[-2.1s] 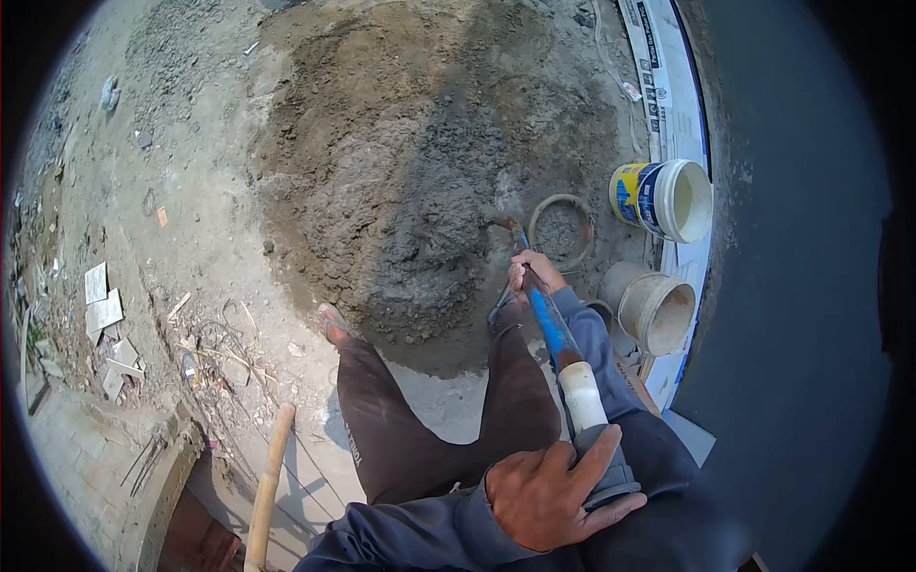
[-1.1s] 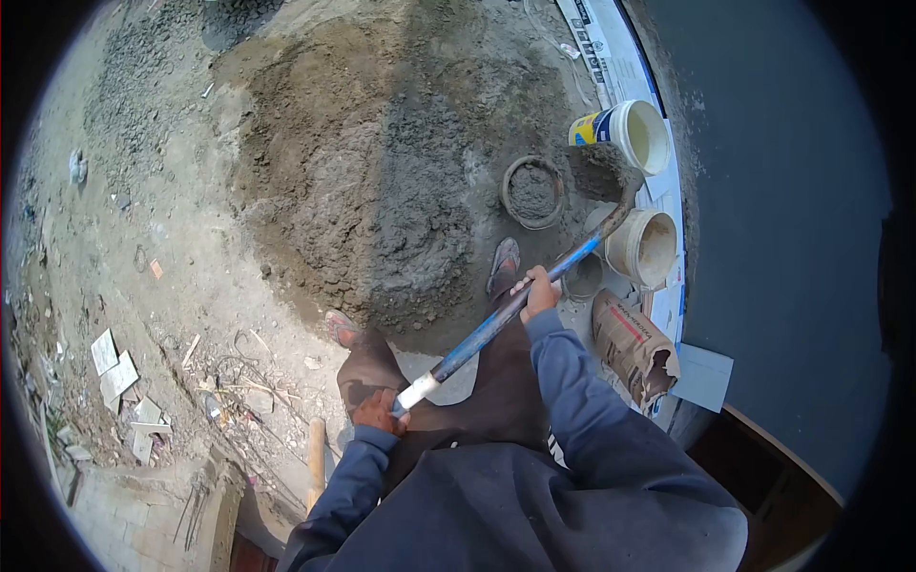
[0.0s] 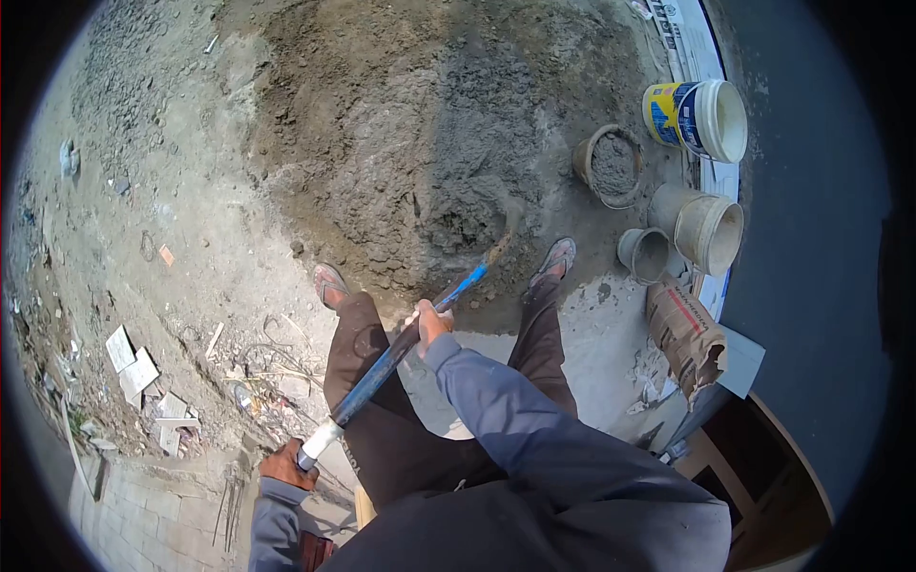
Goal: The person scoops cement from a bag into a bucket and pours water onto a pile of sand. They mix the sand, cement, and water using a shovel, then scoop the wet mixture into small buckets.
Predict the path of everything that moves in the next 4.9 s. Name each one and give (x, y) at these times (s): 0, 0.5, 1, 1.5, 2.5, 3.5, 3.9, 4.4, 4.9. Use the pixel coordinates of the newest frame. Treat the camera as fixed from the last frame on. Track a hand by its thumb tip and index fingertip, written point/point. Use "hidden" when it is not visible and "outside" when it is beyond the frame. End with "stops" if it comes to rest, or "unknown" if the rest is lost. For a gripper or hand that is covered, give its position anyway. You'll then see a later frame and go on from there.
hoe with blue and white handle: (424, 322) (413, 315) (440, 310) (466, 175) (459, 283) (473, 345) (486, 268) (445, 326) (429, 310)
left hand: (311, 470)/(298, 452) (308, 442)/(295, 424) (390, 476)/(371, 466) (484, 339)/(466, 329) (461, 461)/(444, 448) (429, 529)/(412, 512) (484, 448)/(468, 434) (419, 491)/(400, 475) (437, 484)/(419, 469)
right hand: (421, 302)/(427, 306) (424, 285)/(429, 292) (429, 296)/(440, 298) (451, 140)/(466, 136) (450, 270)/(464, 266) (451, 342)/(463, 339) (469, 245)/(482, 243) (436, 307)/(448, 305) (417, 294)/(432, 289)

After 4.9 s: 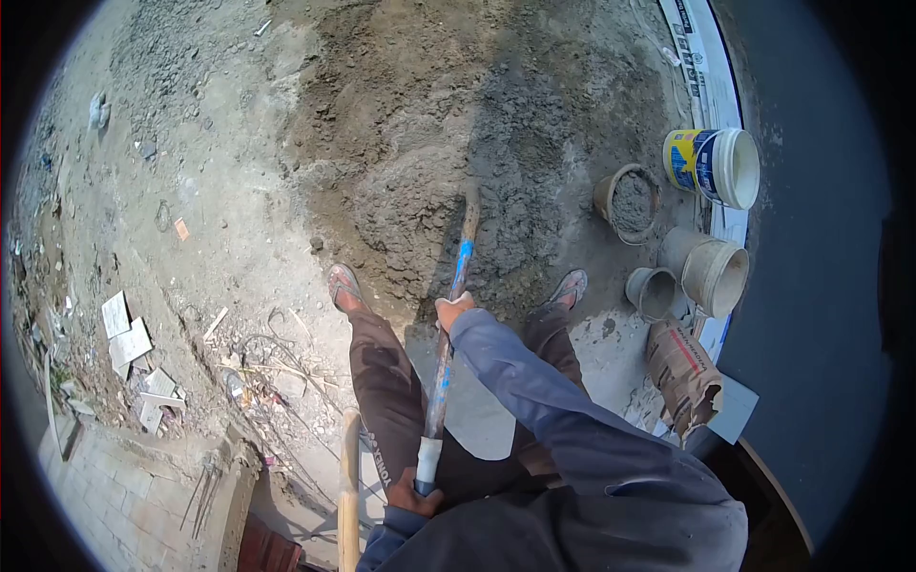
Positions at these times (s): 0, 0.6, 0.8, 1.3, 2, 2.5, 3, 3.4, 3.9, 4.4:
hoe with blue and white handle: (451, 317) (480, 297) (498, 323) (672, 375) (748, 397) (642, 345) (618, 363) (463, 326) (477, 193) (526, 313)
left hand: (440, 492)/(421, 475) (495, 465)/(469, 437) (533, 487)/(501, 441) (731, 526)/(733, 478) (765, 488)/(762, 455) (542, 360)/(546, 345) (499, 472)/(489, 457) (409, 484)/(392, 469) (501, 378)/(475, 362) (597, 473)/(550, 424)
right hand: (438, 302)/(452, 300) (469, 266)/(476, 270) (476, 275)/(479, 280) (600, 305)/(610, 316) (721, 359)/(721, 365) (653, 332)/(648, 339) (619, 345)/(619, 349) (456, 306)/(466, 308) (462, 163)/(474, 167) (491, 264)/(499, 268)

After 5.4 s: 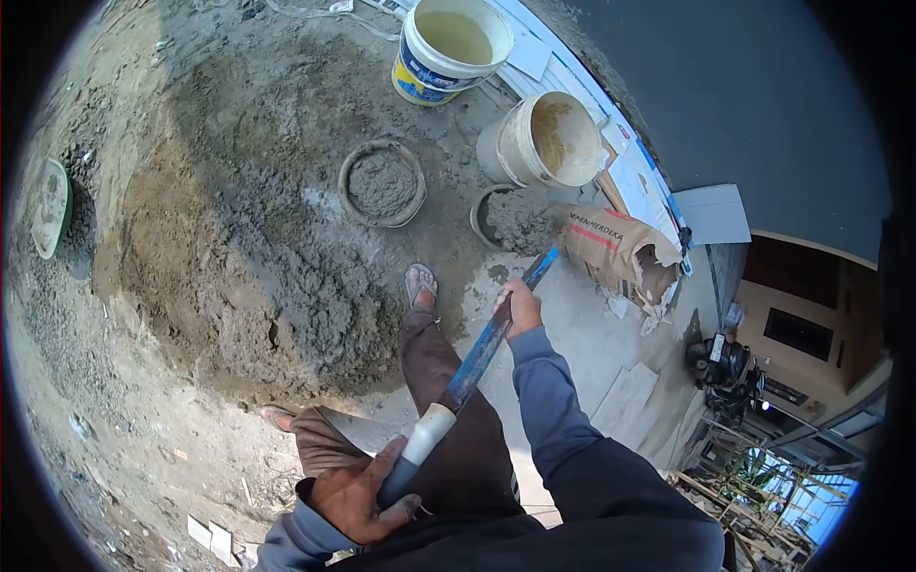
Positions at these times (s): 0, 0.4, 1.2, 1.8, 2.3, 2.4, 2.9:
hoe with blue and white handle: (492, 332) (465, 314) (212, 346) (269, 429) (391, 394) (483, 369) (493, 318)
left hand: (415, 509)/(392, 449) (342, 395)/(337, 388) (318, 442)/(312, 439) (299, 536)/(294, 506) (511, 551)/(464, 491) (624, 518)/(580, 460) (412, 463)/(391, 443)
right hand: (508, 281)/(510, 287) (454, 306)/(463, 307) (208, 333)/(216, 318) (270, 386)/(274, 388) (356, 343)/(368, 345) (423, 322)/(437, 323) (492, 290)/(495, 291)

